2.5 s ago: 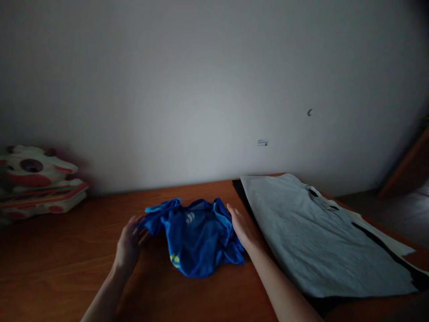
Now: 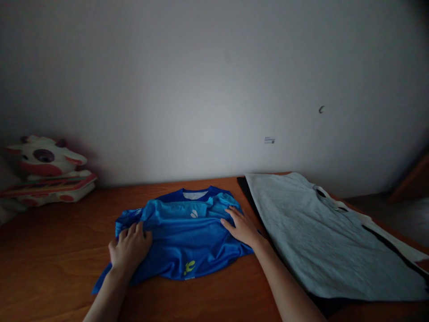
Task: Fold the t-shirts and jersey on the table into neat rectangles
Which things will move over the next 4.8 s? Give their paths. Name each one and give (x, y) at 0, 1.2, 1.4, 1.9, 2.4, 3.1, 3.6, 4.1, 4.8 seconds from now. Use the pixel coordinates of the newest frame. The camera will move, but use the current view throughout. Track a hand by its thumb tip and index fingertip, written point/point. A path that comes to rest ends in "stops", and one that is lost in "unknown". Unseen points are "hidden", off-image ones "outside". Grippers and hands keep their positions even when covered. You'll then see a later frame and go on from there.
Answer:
blue marathon jersey: (184, 234) (192, 239) (190, 243) (193, 247) (192, 249) (190, 249) (188, 250) (185, 251) (173, 247)
left hand: (147, 230)/(145, 226) (134, 213)/(139, 216) (152, 214)/(153, 216) (154, 216)/(167, 228) (166, 229)/(159, 217) (159, 227)/(153, 220) (128, 228)/(116, 234) (142, 225)/(132, 219) (152, 232)/(144, 221)
right hand: (224, 220)/(225, 210) (232, 201)/(226, 203) (217, 217)/(219, 219) (227, 209)/(233, 238) (217, 227)/(218, 223) (227, 215)/(223, 212) (238, 214)/(240, 211) (232, 214)/(231, 208) (239, 217)/(236, 212)

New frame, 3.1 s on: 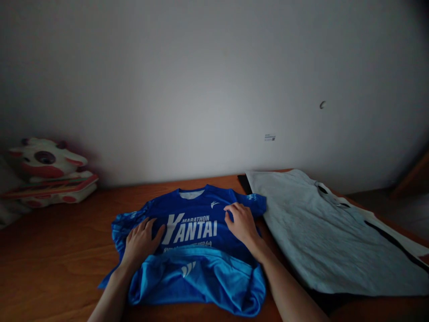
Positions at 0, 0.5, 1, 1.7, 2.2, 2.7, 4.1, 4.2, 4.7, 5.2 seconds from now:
blue marathon jersey: (192, 248) (190, 249) (187, 250) (175, 246) (175, 247) (179, 244) (186, 237) (185, 235) (186, 228) (187, 230)
left hand: (161, 227)/(154, 220) (130, 228)/(118, 234) (143, 225)/(134, 219) (154, 231)/(145, 221) (160, 231)/(158, 220) (174, 233)/(169, 219) (171, 230)/(163, 223) (169, 229)/(162, 220) (164, 217)/(163, 217) (166, 219)/(170, 220)
right hand: (228, 213)/(224, 210) (239, 212)/(241, 209) (233, 212)/(232, 206) (240, 215)/(237, 210) (239, 212)/(235, 209) (217, 219)/(221, 210) (226, 215)/(228, 207) (226, 214)/(227, 206) (226, 208)/(226, 201) unknown

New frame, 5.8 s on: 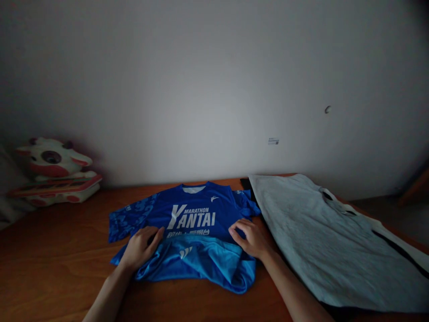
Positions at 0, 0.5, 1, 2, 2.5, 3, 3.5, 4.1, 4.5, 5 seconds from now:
blue marathon jersey: (191, 234) (192, 234) (190, 238) (190, 249) (186, 303) (183, 290) (186, 281) (187, 271) (183, 273) (186, 256)
left hand: (164, 230)/(161, 241) (151, 261)/(153, 248) (136, 254)/(138, 247) (75, 299)/(88, 289) unknown
right hand: (230, 228)/(230, 235) (234, 225)/(237, 235) (234, 270)/(233, 253) (260, 257)/(268, 259) outside (269, 280)/(262, 270) (270, 269)/(267, 265) (244, 286)/(239, 258) (240, 283)/(238, 259) (216, 221)/(218, 221)

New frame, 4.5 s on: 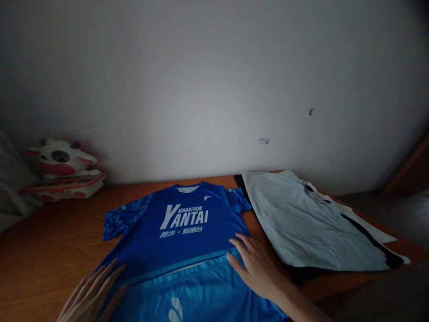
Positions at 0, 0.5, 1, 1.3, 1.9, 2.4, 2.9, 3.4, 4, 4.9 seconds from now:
blue marathon jersey: (182, 250) (184, 242) (183, 240) (182, 239) (182, 242) stops
right hand: (229, 255)/(228, 240) (211, 210)/(213, 211) (202, 209)/(201, 209) (201, 209)/(200, 210) (197, 212)/(195, 211) (179, 216)/(175, 212) (183, 212)/(179, 206) (185, 212)/(185, 208) (181, 215)/(182, 211) (182, 215)/(182, 210)

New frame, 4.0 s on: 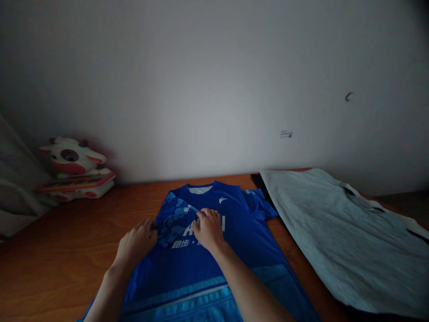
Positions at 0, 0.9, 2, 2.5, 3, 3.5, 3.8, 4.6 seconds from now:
blue marathon jersey: (194, 251) (193, 253) (196, 252) (200, 252) (202, 248) (202, 244) stops
left hand: (152, 229)/(156, 227) (169, 238)/(171, 219) (157, 233)/(169, 224) (154, 234)/(168, 225) (189, 223)/(192, 212) (192, 224)/(192, 212) (193, 221)/(191, 208) (214, 228)/(216, 216)
right hand: (194, 221)/(195, 215) (195, 221)/(195, 214) (175, 241)/(170, 237) (166, 255)/(161, 246) (202, 212)/(199, 210) (202, 209)/(200, 206) (263, 201)/(259, 196) (264, 198)/(263, 193)

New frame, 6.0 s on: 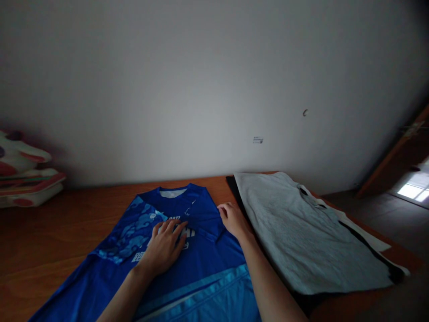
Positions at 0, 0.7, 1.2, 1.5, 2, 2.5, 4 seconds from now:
left hand: (185, 234)/(189, 224) (179, 229)/(178, 218) (172, 230)/(163, 219) (169, 226)/(163, 217) (152, 214)/(154, 208) (150, 218)/(150, 210) (151, 212)/(150, 204)
right hand: (221, 209)/(217, 208) (204, 217)/(202, 207) (192, 229)/(194, 215) unknown

